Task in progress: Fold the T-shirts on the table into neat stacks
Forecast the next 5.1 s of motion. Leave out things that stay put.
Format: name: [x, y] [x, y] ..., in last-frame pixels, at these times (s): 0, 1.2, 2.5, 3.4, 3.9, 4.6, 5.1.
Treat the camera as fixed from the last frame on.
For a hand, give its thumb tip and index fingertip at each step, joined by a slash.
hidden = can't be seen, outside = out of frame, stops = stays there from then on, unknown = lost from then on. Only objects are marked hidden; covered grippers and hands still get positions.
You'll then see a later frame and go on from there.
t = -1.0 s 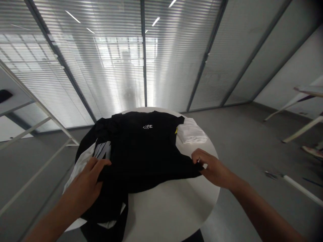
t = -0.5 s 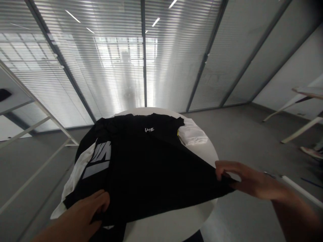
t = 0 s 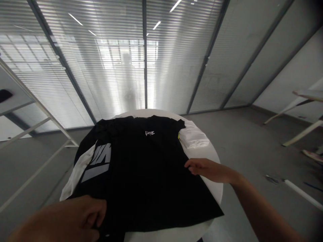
black T-shirt with white LIFE lettering and yellow back print: [145, 165] hidden [141, 158] hidden hidden [144, 156] [145, 156]
right hand: [190, 169]/[185, 169] [149, 141]/[148, 137] stops

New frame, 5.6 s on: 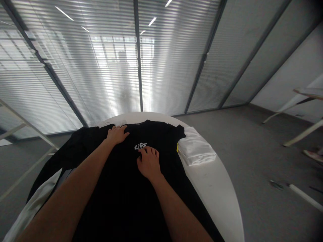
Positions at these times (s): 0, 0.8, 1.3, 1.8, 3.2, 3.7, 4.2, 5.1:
left hand: [129, 132]/[127, 126] [123, 131]/[123, 129] [120, 127]/[114, 129] [108, 124]/[105, 127] [91, 131]/[86, 135] unknown

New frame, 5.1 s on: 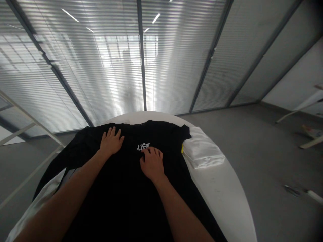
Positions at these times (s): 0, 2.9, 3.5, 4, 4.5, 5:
black T-shirt with white LIFE lettering and yellow back print: [136, 176] [146, 173] [146, 172] stops
right hand: [143, 157]/[142, 151] [183, 131]/[187, 131] [185, 131]/[185, 125] [185, 131]/[182, 125] [157, 151]/[151, 140] [153, 143]/[156, 134]

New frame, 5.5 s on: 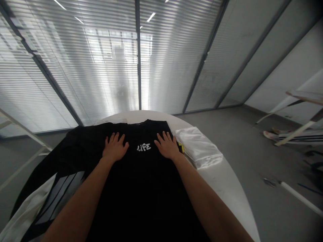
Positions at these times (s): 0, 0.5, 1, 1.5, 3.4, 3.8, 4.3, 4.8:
black T-shirt with white LIFE lettering and yellow back print: [144, 175] [144, 175] [146, 175] [146, 175] [123, 182] [126, 185] [128, 185] [131, 186]
right hand: [155, 141]/[158, 134] [171, 137]/[172, 136] [171, 137]/[169, 139] [167, 137]/[164, 131] [115, 160]/[116, 146] [129, 174]/[125, 160] [147, 159]/[147, 155] [145, 168]/[140, 161]

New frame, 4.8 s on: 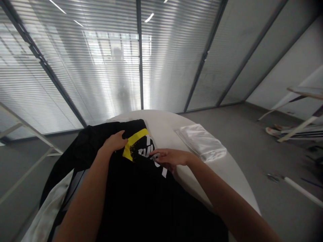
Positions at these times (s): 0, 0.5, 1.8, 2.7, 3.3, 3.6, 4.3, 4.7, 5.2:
black T-shirt with white LIFE lettering and yellow back print: [142, 179] [143, 179] [161, 161] [161, 160] [160, 157] [160, 157] [163, 159] [167, 170] [173, 181]
left hand: [126, 139]/[124, 131] [126, 140]/[125, 134] [144, 140]/[146, 134] [143, 143]/[142, 132] [144, 152]/[141, 138] [143, 152]/[141, 139] [150, 219]/[147, 191] [142, 231]/[150, 209] outside
right hand: [155, 161]/[150, 156] [156, 155]/[152, 153] [175, 142]/[173, 140] [170, 147]/[164, 145] [171, 144]/[170, 139] [169, 151]/[165, 146] [187, 185]/[193, 160] [215, 201]/[207, 185] [238, 208]/[223, 181]

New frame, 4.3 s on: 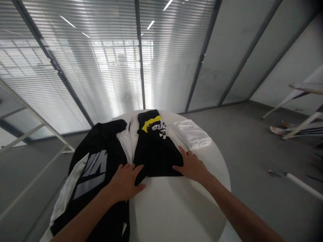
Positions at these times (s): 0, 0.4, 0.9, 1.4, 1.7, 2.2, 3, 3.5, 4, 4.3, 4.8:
black T-shirt with white LIFE lettering and yellow back print: [155, 145] [158, 151] [160, 155] [159, 155] [161, 157] [161, 158] [163, 157] [162, 159] [161, 161] stops
left hand: [143, 181]/[143, 166] [138, 188]/[144, 177] [135, 201]/[143, 200] [131, 199]/[137, 199] [128, 203]/[136, 203] [145, 193]/[148, 196] [182, 174]/[185, 168] [172, 163]/[173, 155] [162, 161]/[161, 164] [161, 160]/[158, 164] [145, 164]/[143, 160]
right hand: [174, 164]/[180, 146] [194, 174]/[190, 164] [204, 172]/[196, 156] [205, 175]/[196, 168] [216, 161]/[211, 162] [217, 169]/[213, 164] [211, 162]/[206, 166] [186, 189]/[185, 190] [177, 209]/[182, 209] [174, 213]/[178, 212] [167, 218]/[172, 214]

